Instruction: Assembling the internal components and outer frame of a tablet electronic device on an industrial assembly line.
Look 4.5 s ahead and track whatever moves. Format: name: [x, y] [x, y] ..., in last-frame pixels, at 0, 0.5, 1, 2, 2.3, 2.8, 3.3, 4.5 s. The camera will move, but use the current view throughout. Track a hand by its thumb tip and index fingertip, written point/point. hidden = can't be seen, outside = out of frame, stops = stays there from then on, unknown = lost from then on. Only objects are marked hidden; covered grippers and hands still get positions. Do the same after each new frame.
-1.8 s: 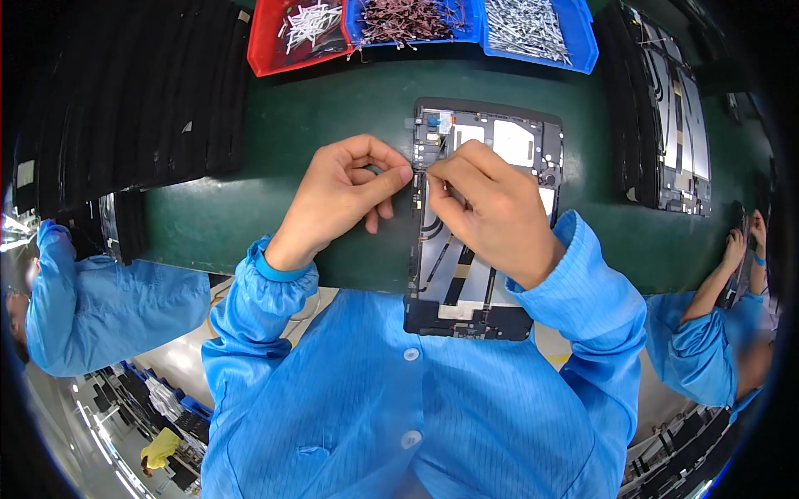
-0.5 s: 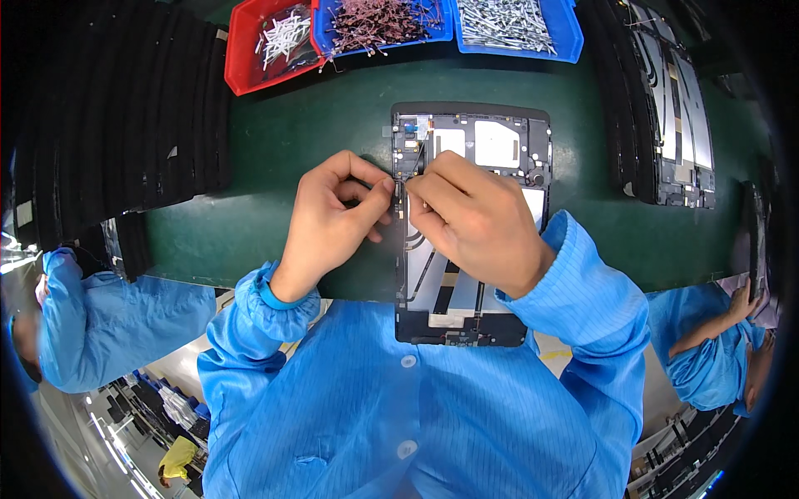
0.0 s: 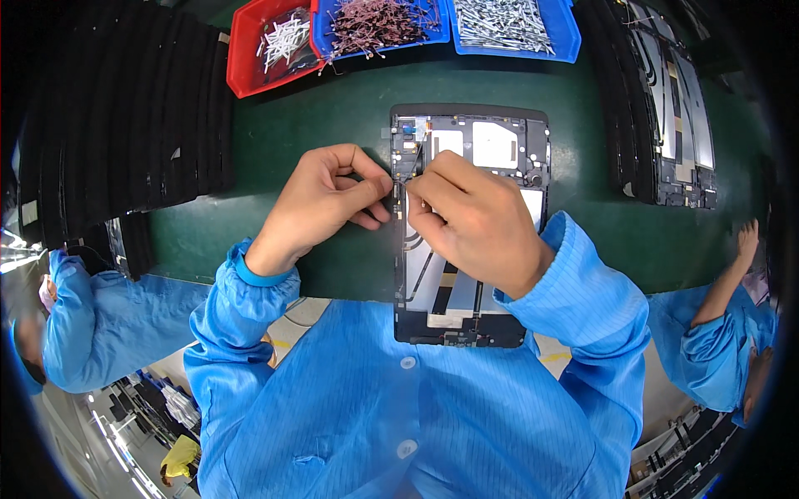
small white metal strip: hidden hidden hidden [527, 2] [507, 3] [456, 83] [448, 92] [553, 103]
left hand: [384, 185]/[383, 184] [391, 182]/[387, 181] [406, 176]/[390, 174] [394, 147]/[385, 147] [433, 94]/[429, 96] [431, 72]/[441, 85] [433, 92]/[432, 97] [427, 120]/[416, 95]
right hand: [424, 200]/[423, 194] [432, 192]/[436, 186] [487, 19]/[489, 17] outside outside [486, 87]/[479, 76] [465, 91]/[454, 91] [556, 102]/[553, 104]

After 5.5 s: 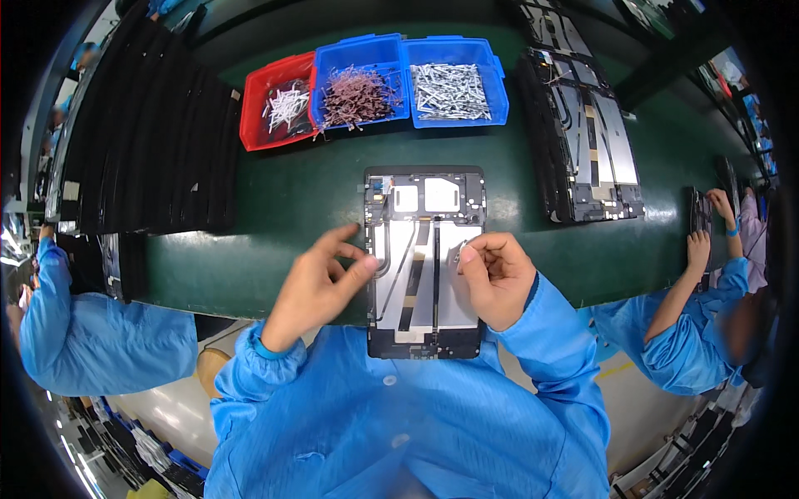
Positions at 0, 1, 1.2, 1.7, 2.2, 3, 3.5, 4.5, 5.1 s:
open tablet assembly with black frame: [424, 262] [334, 199] [339, 195] [352, 191] [349, 199] [349, 196] [339, 178] [447, 251] [601, 128]
small white metal strip: [459, 258] [358, 274] [358, 272] [362, 285] [369, 285] [374, 272] [365, 235] hidden hidden
left hand: [373, 263]/[353, 233] [357, 235]/[317, 185] [360, 241]/[324, 191] [366, 245]/[334, 193] [363, 235]/[325, 191] [369, 234]/[329, 186] [373, 233]/[353, 192] [390, 213]/[410, 198] [380, 208]/[380, 198]
right hand: [465, 255]/[470, 248] [361, 270]/[368, 267] [359, 268]/[366, 265] [363, 282]/[376, 279] [371, 280]/[380, 277] [376, 250]/[368, 225] [379, 296]/[370, 196] [518, 270]/[528, 223] [644, 127]/[637, 119]

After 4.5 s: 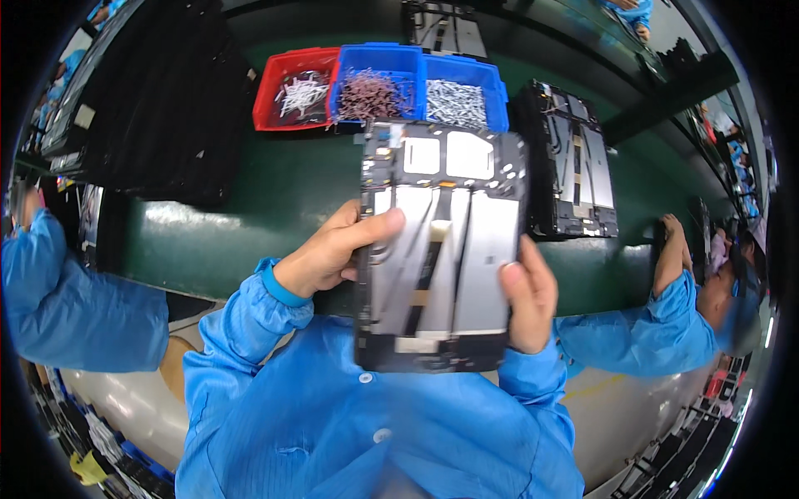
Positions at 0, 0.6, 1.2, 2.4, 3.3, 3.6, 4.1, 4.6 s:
open tablet assembly with black frame: [439, 247] [585, 156] [580, 151] stops
open tablet assembly with black frame: [446, 31] [446, 31] [407, 14] [436, 242] [423, 238] stops
thin pinkish button strip: hidden hidden hidden [309, 154] [383, 228] [413, 213] [400, 223] [394, 219]
left hand: [395, 204]/[408, 196] [375, 205]/[374, 196] [391, 202]/[387, 201] [317, 171]/[316, 176] [371, 219]/[386, 240] [368, 215]/[377, 213] [392, 218]/[402, 205] [380, 223]/[382, 208]
right hand: [503, 271]/[512, 231] [624, 158]/[618, 151] [378, 30]/[421, 29] [409, 305]/[487, 244] [385, 237]/[376, 214] [415, 214]/[402, 205] [401, 239]/[391, 236] [400, 228]/[402, 217]

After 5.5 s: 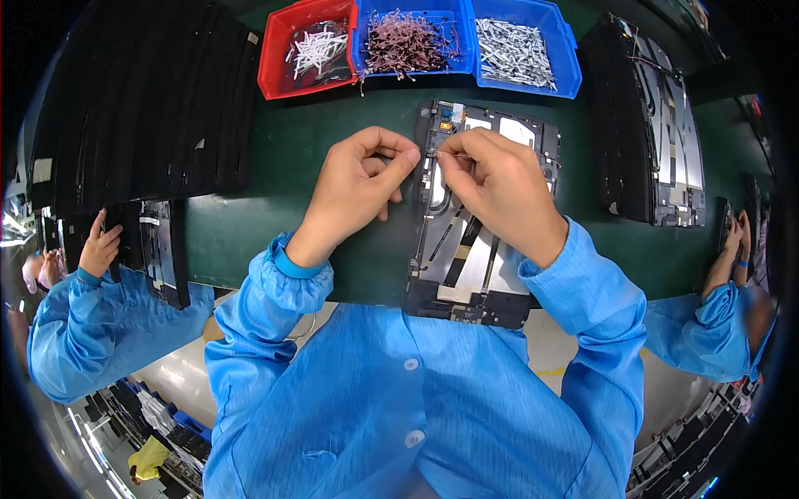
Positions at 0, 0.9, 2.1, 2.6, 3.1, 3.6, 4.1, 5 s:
small white metal strip: hidden hidden hidden hidden hidden hidden [453, 137] [565, 140]
left hand: [417, 157]/[411, 153] [417, 162]/[412, 161] [431, 152]/[414, 150] [427, 147]/[410, 154] [426, 146]/[412, 152] [426, 120]/[436, 140] [446, 145]/[451, 152] [297, 50]/[296, 59]
right hand: [446, 162]/[448, 152] [449, 172]/[448, 165] [459, 166]/[465, 162] [504, 58]/[496, 50] [503, 56]/[503, 52] [481, 111]/[479, 100] [462, 139]/[458, 136] [563, 148]/[565, 143]

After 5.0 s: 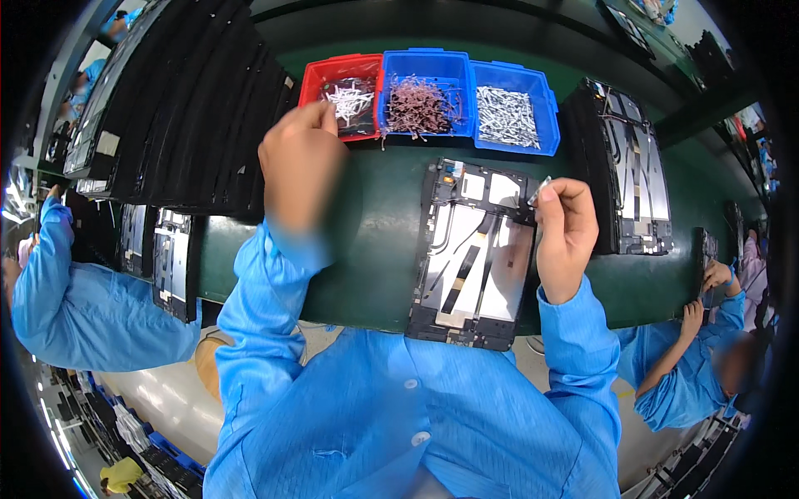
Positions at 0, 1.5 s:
open tablet assembly with black frame: [473, 253] [406, 204]
small white metal strip: [541, 190] [471, 280]
left hand: [334, 106]/[331, 112] [406, 243]/[383, 201]
right hand: [539, 196]/[541, 192] [484, 267]/[481, 271]

